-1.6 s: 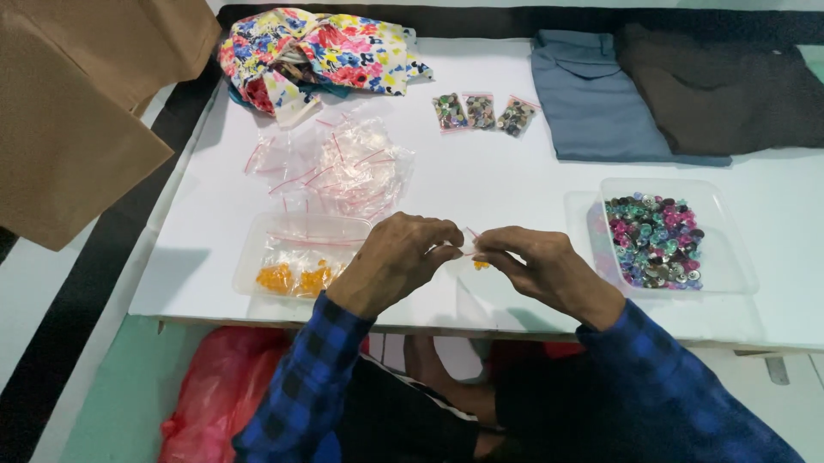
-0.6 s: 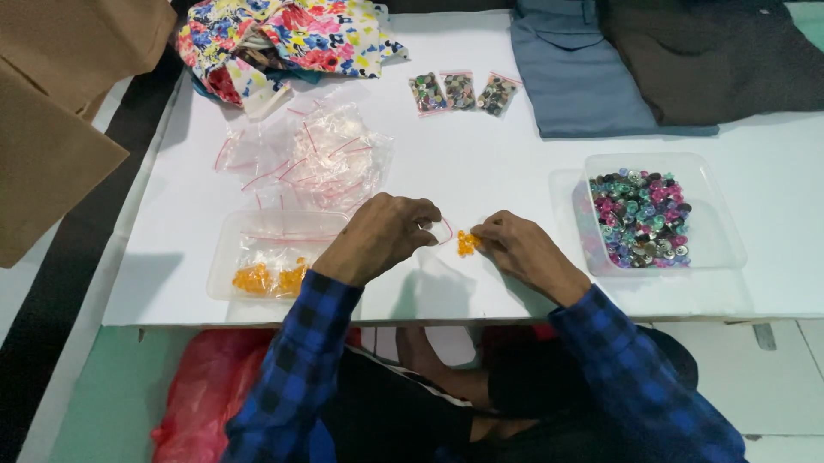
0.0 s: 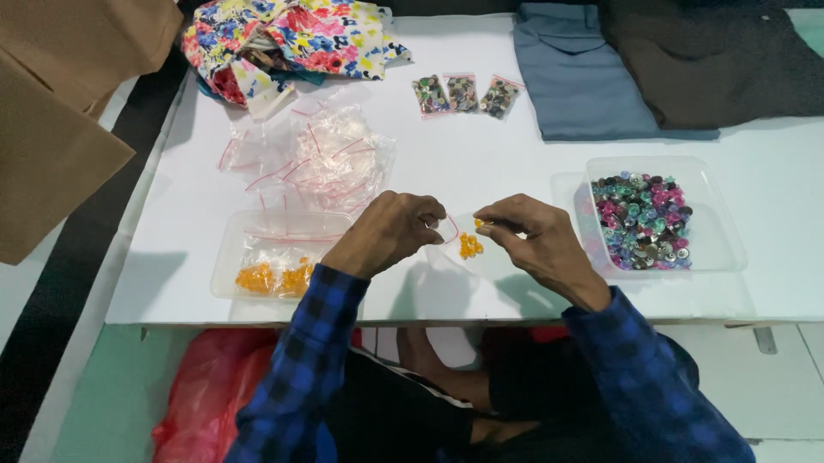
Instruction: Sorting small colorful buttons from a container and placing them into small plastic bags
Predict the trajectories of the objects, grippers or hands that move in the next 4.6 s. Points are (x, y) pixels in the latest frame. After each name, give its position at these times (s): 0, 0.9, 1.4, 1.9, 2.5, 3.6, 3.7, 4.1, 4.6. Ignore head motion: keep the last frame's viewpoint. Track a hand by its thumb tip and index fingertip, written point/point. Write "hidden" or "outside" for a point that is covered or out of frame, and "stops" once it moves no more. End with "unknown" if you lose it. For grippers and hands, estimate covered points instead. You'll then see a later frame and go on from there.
small clear zip bag: (439, 240) (428, 240) (430, 238) (431, 244) (424, 238) stops
small pile of orange buttons: (470, 244) (466, 244) (459, 248) (459, 248) (459, 248) (459, 248) (456, 247) (468, 233) (415, 253)
left hand: (437, 239)/(441, 219) (428, 239)/(433, 219) (430, 237)/(436, 217) (437, 241)/(441, 220) (424, 236)/(430, 217) (416, 239)/(419, 217) stops
right hand: (481, 228)/(478, 214) (478, 249)/(473, 234) (481, 240)/(480, 228) (452, 227)/(444, 219) (474, 247)/(462, 242) (452, 234)/(449, 222) (459, 249)/(454, 234) (467, 237)/(463, 227) (435, 233)/(427, 216)

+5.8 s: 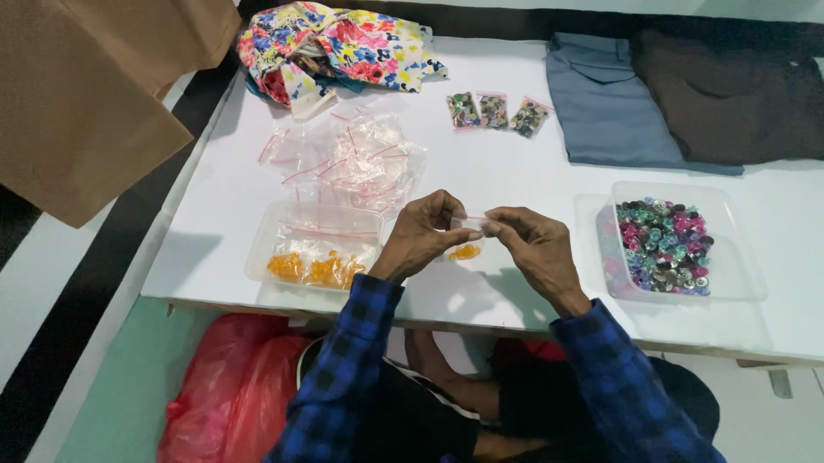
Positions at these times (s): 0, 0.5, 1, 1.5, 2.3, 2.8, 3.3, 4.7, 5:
small clear zip bag: (465, 238) (471, 241) (469, 217) (381, 214) (313, 253) (319, 254) (318, 250) (325, 251) (313, 251)
small pile of orange buttons: (463, 252) (467, 257) (458, 241) (360, 245) hidden hidden hidden hidden hidden
left hand: (479, 239)/(463, 220) (473, 229)/(469, 223) (464, 238)/(450, 233) (357, 239)/(340, 225) (308, 265)/(303, 268) (316, 269)/(313, 276) (324, 273)/(309, 255) (324, 291)/(329, 276) (325, 285)/(333, 269)
right hand: (491, 225)/(485, 214) (485, 227)/(481, 219) (480, 195)/(478, 195) (386, 199)/(389, 192) (316, 249)/(313, 244) (310, 260)/(306, 249) (313, 243)/(305, 241) (347, 244)/(338, 246) (339, 238)/(342, 232)

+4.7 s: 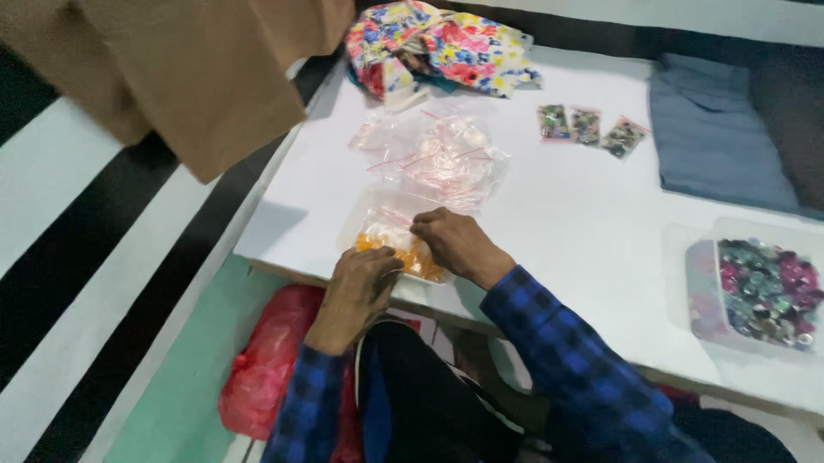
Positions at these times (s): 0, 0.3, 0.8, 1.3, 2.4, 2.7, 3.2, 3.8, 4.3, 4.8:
left hand: (400, 277)/(408, 263) (411, 271)/(422, 256) (686, 308)/(695, 303) (719, 313)/(718, 310) (747, 294)/(774, 270) (756, 303)/(771, 290) (812, 301)/outside (807, 305)/outside (800, 302)/(820, 292) (787, 281)/(790, 274)
right hand: (426, 236)/(416, 237) (424, 229)/(428, 223) (743, 260)/(735, 252) (801, 337)/(786, 334) (802, 294)/(785, 275) (819, 304)/(814, 270) outside (810, 284)/(784, 273) (818, 286)/(787, 278) (781, 327)/(785, 340)

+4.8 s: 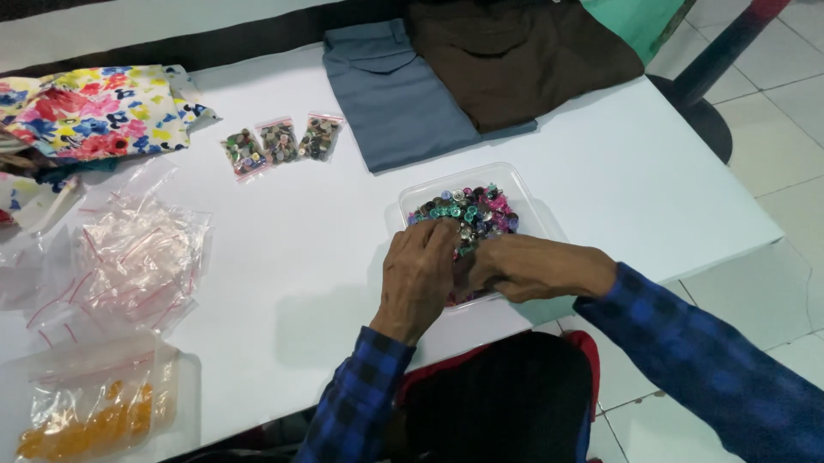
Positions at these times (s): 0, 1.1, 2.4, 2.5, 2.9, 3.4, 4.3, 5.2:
few orange buttons: hidden hidden hidden hidden (466, 248) (481, 238) (472, 242) hidden
left hand: (456, 239)/(458, 230) (451, 234)/(452, 229) (458, 249)/(463, 241) (457, 250)/(462, 244) (480, 251)/(481, 240) (482, 246)/(487, 231) (481, 246)/(481, 235) (458, 238)/(460, 235)
right hand: (466, 289)/(480, 294) (472, 309)/(475, 294) (498, 259)/(484, 257) (498, 259)/(488, 255) (479, 246)/(468, 243) (490, 215)/(474, 234) (487, 246)/(478, 235) (510, 245)/(503, 242)

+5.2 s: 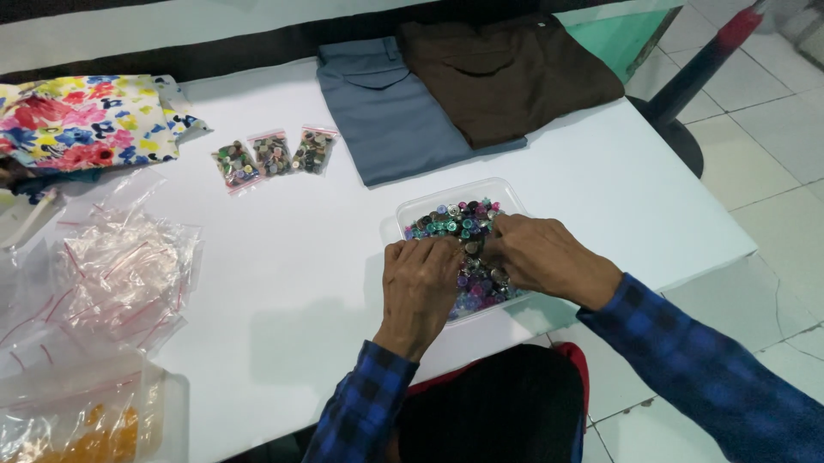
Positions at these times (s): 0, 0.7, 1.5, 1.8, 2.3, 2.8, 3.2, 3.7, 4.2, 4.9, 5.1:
few orange buttons: hidden hidden hidden hidden (389, 281) (308, 320) (307, 326) (307, 328) (310, 328) stops
left hand: (457, 254)/(460, 251) (458, 250)/(456, 246) (461, 250)/(458, 246) (466, 252)/(459, 248) (389, 283)/(381, 275) (306, 327)/(303, 323) (303, 338)/(298, 319) (303, 341)/(293, 317) (300, 339)/(288, 319) (316, 337)/(307, 317) (396, 323)/(399, 310)
right hand: (506, 260)/(499, 257) (491, 259)/(489, 254) (487, 242)/(480, 240) (481, 238)/(479, 244) (422, 269)/(420, 253) (309, 324)/(306, 319) (309, 336)/(307, 312) (309, 342)/(305, 312) (317, 335)/(311, 309) (343, 349)/(340, 315) (458, 286)/(452, 276)

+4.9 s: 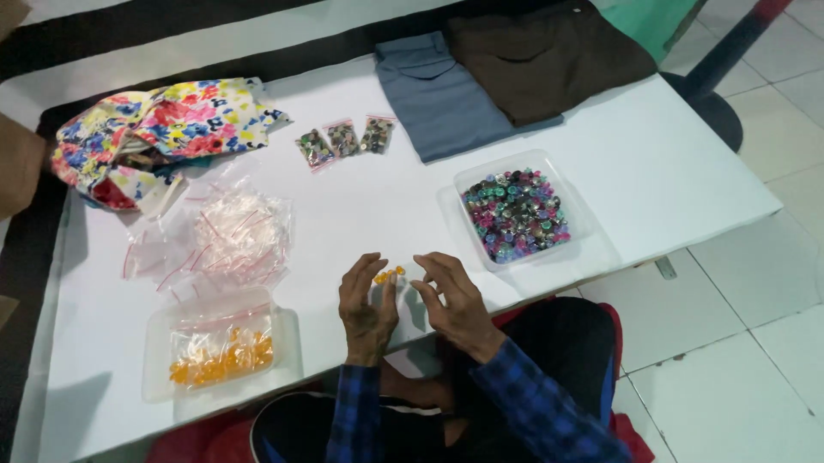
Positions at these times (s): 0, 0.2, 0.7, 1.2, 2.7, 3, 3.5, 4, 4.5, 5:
left hand: (393, 277)/(387, 261) (456, 262)/(459, 252) (477, 235)/(485, 229) (480, 228)/(490, 221) (472, 227)/(485, 213) (489, 227)/(489, 203) (488, 217)/(490, 213) (481, 212)/(479, 210) stops
right hand: (416, 283)/(415, 256) (505, 232)/(500, 224) (506, 236)/(500, 236) (536, 220)/(524, 220) (498, 238)/(500, 232) (501, 214)/(496, 210) (508, 206)/(497, 204) (517, 238)/(509, 225) (509, 219)/(512, 211) (536, 235)/(534, 233)

